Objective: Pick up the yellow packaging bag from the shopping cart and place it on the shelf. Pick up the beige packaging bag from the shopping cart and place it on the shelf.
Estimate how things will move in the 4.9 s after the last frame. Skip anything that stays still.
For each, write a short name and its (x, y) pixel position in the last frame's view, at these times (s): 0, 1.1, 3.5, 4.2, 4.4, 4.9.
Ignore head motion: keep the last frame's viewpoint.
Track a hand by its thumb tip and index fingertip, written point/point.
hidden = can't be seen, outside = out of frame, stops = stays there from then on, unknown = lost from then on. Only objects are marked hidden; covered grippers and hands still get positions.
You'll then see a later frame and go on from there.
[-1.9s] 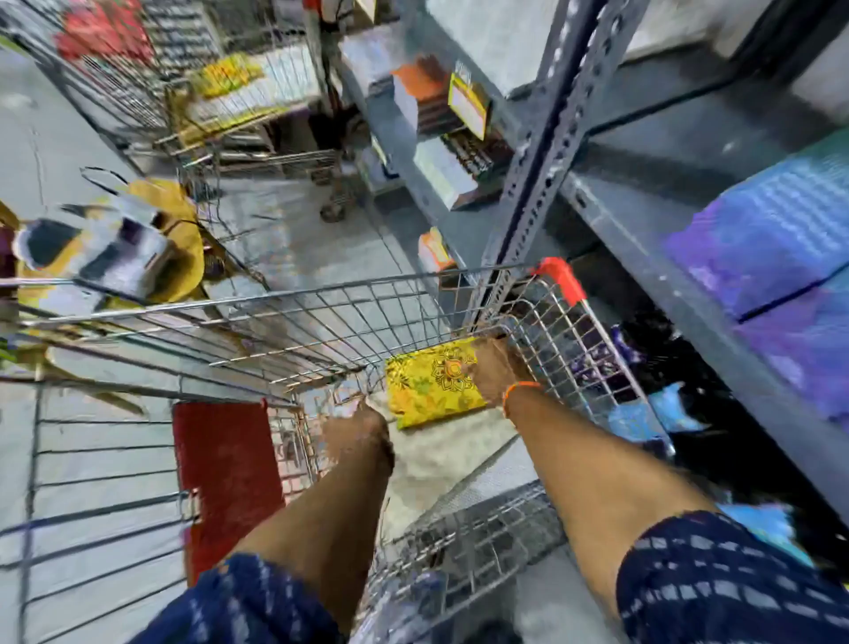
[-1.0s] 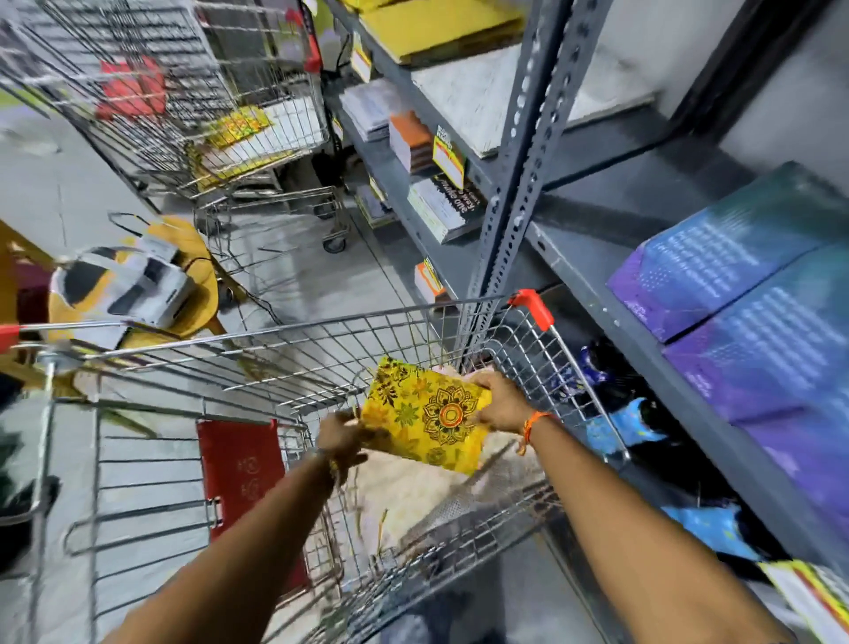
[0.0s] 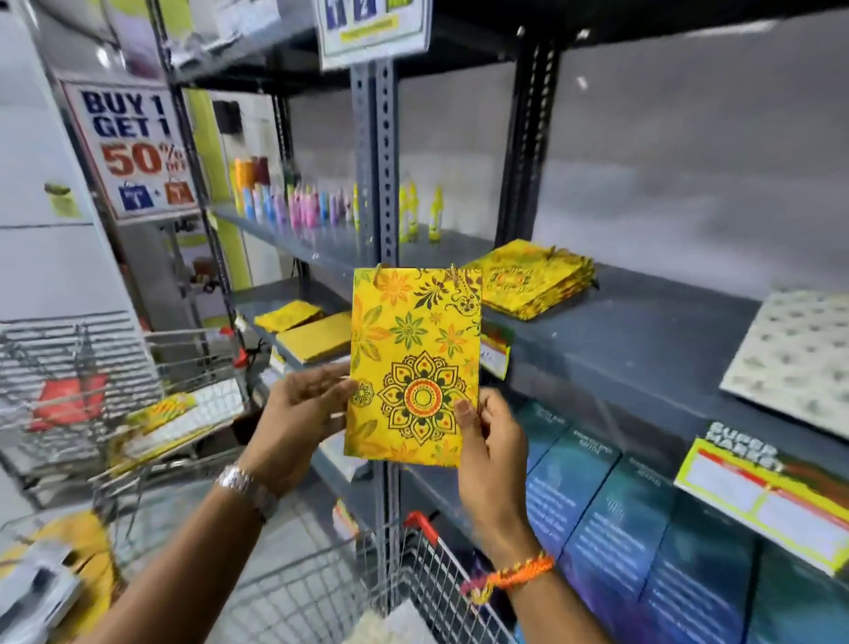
yellow floral paper bag: (415, 365) (515, 261) hidden (521, 258) stops
beige leaf-patterned paper bag: hidden hidden outside (417, 378) (523, 300) (834, 277)
white dotted paper bag: outside outside outside (536, 625) (604, 575) outside
left hand: (353, 377)/(368, 367) (466, 247)/(474, 251) outside (337, 367)/(339, 350) (447, 256)/(430, 237) (761, 168)/(745, 164)
right hand: (462, 390)/(458, 412) (544, 269)/(564, 278) (364, 596)/(351, 605) (541, 387)/(541, 388) (683, 324)/(682, 327) outside

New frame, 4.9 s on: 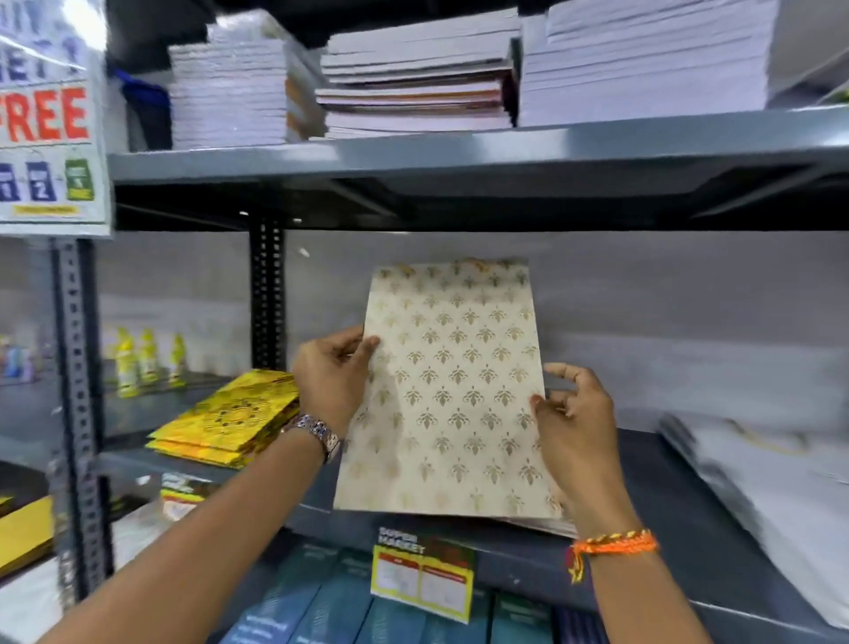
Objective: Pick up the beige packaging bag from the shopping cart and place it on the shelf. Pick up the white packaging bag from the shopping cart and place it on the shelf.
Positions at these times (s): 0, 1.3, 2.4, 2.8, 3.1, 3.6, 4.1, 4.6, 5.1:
beige leaf-patterned paper bag: (451, 392) (498, 445) stops
white dotted paper bag: (440, 449) outside outside outside outside (53, 600) (427, 467) outside outside
left hand: (374, 336)/(371, 331) (194, 599)/(215, 552) outside unknown
right hand: (537, 398)/(542, 369) (287, 531)/(285, 477) outside outside outside (266, 578)/(253, 550) (566, 494)/(540, 450) outside outside

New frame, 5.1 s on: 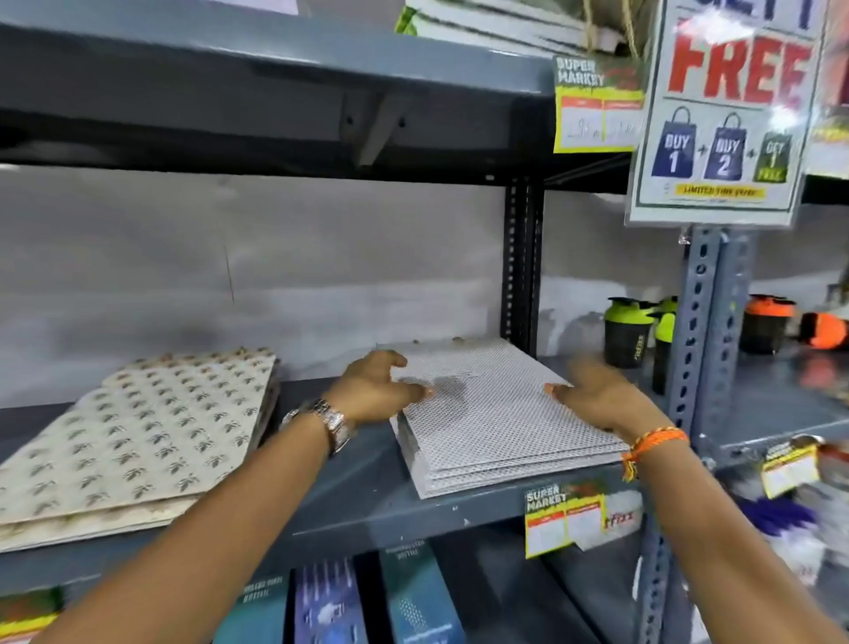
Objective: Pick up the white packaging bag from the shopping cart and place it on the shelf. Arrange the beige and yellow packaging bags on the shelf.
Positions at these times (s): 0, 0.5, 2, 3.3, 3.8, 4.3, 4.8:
beige leaf-patterned paper bag: (146, 432) (146, 432) (146, 432) (197, 425) (220, 421) stops
white dotted paper bag: (494, 402) (489, 404) (463, 396) (463, 396) hidden hidden hidden
left hand: (438, 394)/(412, 364) (454, 482)/(433, 419) (11, 518)/(16, 428) outside outside outside outside
right hand: (544, 386)/(571, 371) (568, 476)/(560, 392) (217, 547)/(247, 413) (174, 525)/(215, 436) outside outside outside

